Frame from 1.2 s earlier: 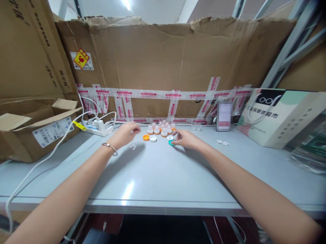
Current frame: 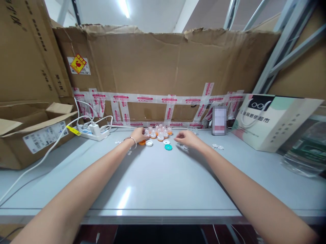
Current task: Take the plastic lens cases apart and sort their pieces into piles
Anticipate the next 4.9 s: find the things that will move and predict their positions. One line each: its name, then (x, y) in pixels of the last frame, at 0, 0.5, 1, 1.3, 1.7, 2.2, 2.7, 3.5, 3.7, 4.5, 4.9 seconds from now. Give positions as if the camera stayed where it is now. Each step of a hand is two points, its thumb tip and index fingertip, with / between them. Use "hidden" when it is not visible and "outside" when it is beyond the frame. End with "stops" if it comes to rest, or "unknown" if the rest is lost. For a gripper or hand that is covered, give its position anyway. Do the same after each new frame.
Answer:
orange round case base: (147, 137) (156, 149) (161, 156) (161, 153) (160, 154) stops
clear plastic dome cap: (147, 132) (156, 143) (162, 149) (161, 147) (161, 142) (198, 123) (200, 134) stops
white round case cover: hidden (155, 147) (160, 154) stops
white lens basket holder: hidden hidden hidden hidden hidden (161, 147) (161, 148) (161, 148) (161, 147) (161, 147) (169, 130)
left hand: (149, 138)/(145, 135) (158, 150)/(154, 148) (163, 160)/(157, 156) (165, 159)/(159, 156) (165, 157)/(159, 156) (165, 157)/(162, 154) (165, 157)/(162, 155) (165, 157)/(161, 155) (165, 155)/(161, 155) (166, 158)/(160, 155) (166, 160)/(161, 154)
right hand: (174, 139)/(177, 141) (170, 141)/(171, 142) (161, 157)/(162, 147) (157, 154)/(162, 148) (159, 149)/(159, 143) (197, 121)/(198, 121) (199, 136)/(202, 131) (198, 127)/(200, 123) (179, 132)/(180, 131) (160, 151)/(162, 152) (165, 134)/(167, 134)

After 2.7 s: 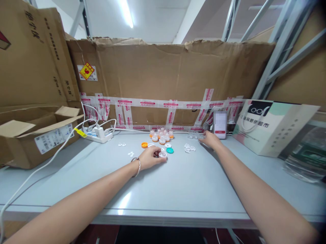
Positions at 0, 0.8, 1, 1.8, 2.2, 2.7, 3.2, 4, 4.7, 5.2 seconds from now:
white lens basket holder: (163, 150) (163, 151) (163, 150) (163, 150) (171, 134) (165, 140) (161, 137) (162, 142) (160, 141) (156, 138)
white slotted basket lid: hidden hidden hidden hidden hidden hidden hidden (163, 142) (162, 142) (183, 133)
left hand: (167, 160)/(164, 158) (167, 160)/(163, 158) (167, 158)/(163, 158) (168, 161)/(162, 158) (168, 162)/(163, 157) (167, 154)/(165, 142) (159, 141)/(163, 134) (157, 144)/(165, 140) (159, 143)/(163, 138) (157, 141)/(158, 136)
right hand: (200, 140)/(203, 136) (199, 131)/(201, 127) (181, 136)/(182, 134) (162, 154)/(164, 154) (168, 137)/(169, 137) (163, 145)/(164, 141) (162, 141)/(162, 139) (164, 139)/(159, 140) (162, 139)/(161, 141) (180, 135)/(181, 135)

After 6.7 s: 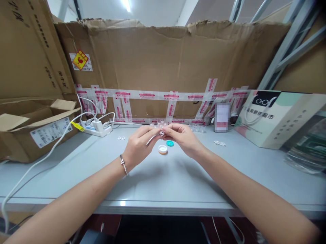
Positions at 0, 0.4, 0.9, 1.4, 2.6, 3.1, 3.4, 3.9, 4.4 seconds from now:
white lens basket holder: (161, 133) (161, 132) (160, 134) (157, 132) (161, 132) (215, 133) (217, 142) stops
white slotted basket lid: (162, 134) (162, 132) (161, 136) (168, 136) hidden hidden hidden hidden hidden
left hand: (159, 136)/(164, 130) (158, 136)/(163, 130) (161, 137)/(160, 133) (159, 135)/(157, 131) (160, 134)/(162, 136) (163, 140)/(164, 139) (163, 143)/(163, 144) (164, 155)/(161, 146) (164, 154)/(161, 151)
right hand: (163, 128)/(161, 133) (163, 128)/(159, 132) (159, 136)/(160, 138) (167, 132)/(168, 133) (161, 134)/(158, 133) (213, 129)/(212, 129) (220, 142)/(218, 142) (175, 136)/(177, 136) (163, 154)/(162, 148)

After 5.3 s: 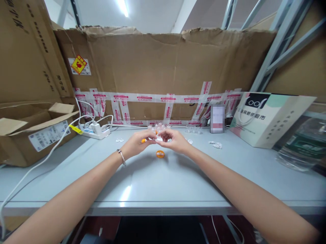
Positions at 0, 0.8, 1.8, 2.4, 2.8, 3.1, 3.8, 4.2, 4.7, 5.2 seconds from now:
white round case cover: (158, 139) (136, 140) stops
tiny white gear: (159, 154) (159, 153) (158, 151) (150, 142) (126, 147) (127, 149) stops
left hand: (155, 140)/(157, 140) (134, 141)/(135, 140) (160, 156)/(157, 155) (146, 143)/(146, 145) (123, 146)/(123, 146) (123, 150)/(123, 151) (159, 157)/(158, 149) (161, 158)/(158, 154) stops
right hand: (157, 142)/(158, 137) (164, 158)/(162, 150) (159, 161)/(160, 152) (159, 160)/(159, 152) (159, 160)/(159, 152) (159, 160)/(159, 152) (160, 154)/(159, 150) (161, 156)/(161, 155) (160, 158)/(162, 156) (160, 154)/(163, 153)

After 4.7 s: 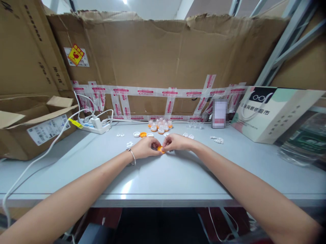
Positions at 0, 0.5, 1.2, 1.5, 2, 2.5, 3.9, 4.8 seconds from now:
tiny white gear: (162, 148) (163, 146) (156, 133) (130, 131) (126, 145) stops
left hand: (163, 154)/(161, 149) (163, 152)/(161, 147) (156, 133)/(154, 132) (131, 134)/(130, 133) (125, 146)/(126, 145) (140, 139)/(137, 137) (159, 150)/(157, 149) (160, 149)/(155, 150)
right hand: (162, 153)/(164, 151) (162, 148)/(165, 148) (160, 135)/(160, 137) (162, 142)/(162, 139) (163, 157)/(159, 148) (161, 156)/(161, 148) (159, 156)/(159, 151) (159, 155)/(161, 150)

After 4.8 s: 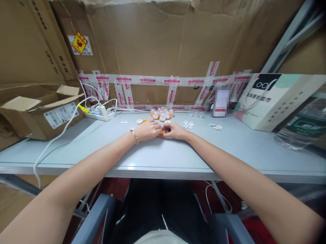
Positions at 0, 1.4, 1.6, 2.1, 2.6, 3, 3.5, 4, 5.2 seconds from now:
orange round case base: (161, 134) (166, 117) (171, 118) (169, 123) (168, 124) (168, 123) (168, 123) (169, 124) hidden
small white gear disc: hidden (160, 133) (160, 133) (161, 133) (120, 122) (125, 123) stops
orange lens case with clear dome: hidden (156, 115) (156, 115) (156, 115) (156, 115) (156, 115) (156, 115) (157, 115) (160, 132)
left hand: (161, 132)/(156, 134) (134, 115)/(131, 119) (151, 122)/(153, 123) (160, 132)/(162, 135) (118, 121)/(118, 122) (123, 122)/(124, 123) (136, 109)/(136, 108) (158, 117)/(155, 115) (161, 135)/(160, 132)
right hand: (160, 137)/(162, 134) (165, 120)/(166, 118) (169, 120)/(171, 118) (167, 125)/(168, 122) (167, 125)/(168, 124) (167, 125)/(168, 125) (167, 125)/(167, 125) (168, 125)/(168, 125) (158, 134)/(160, 127)

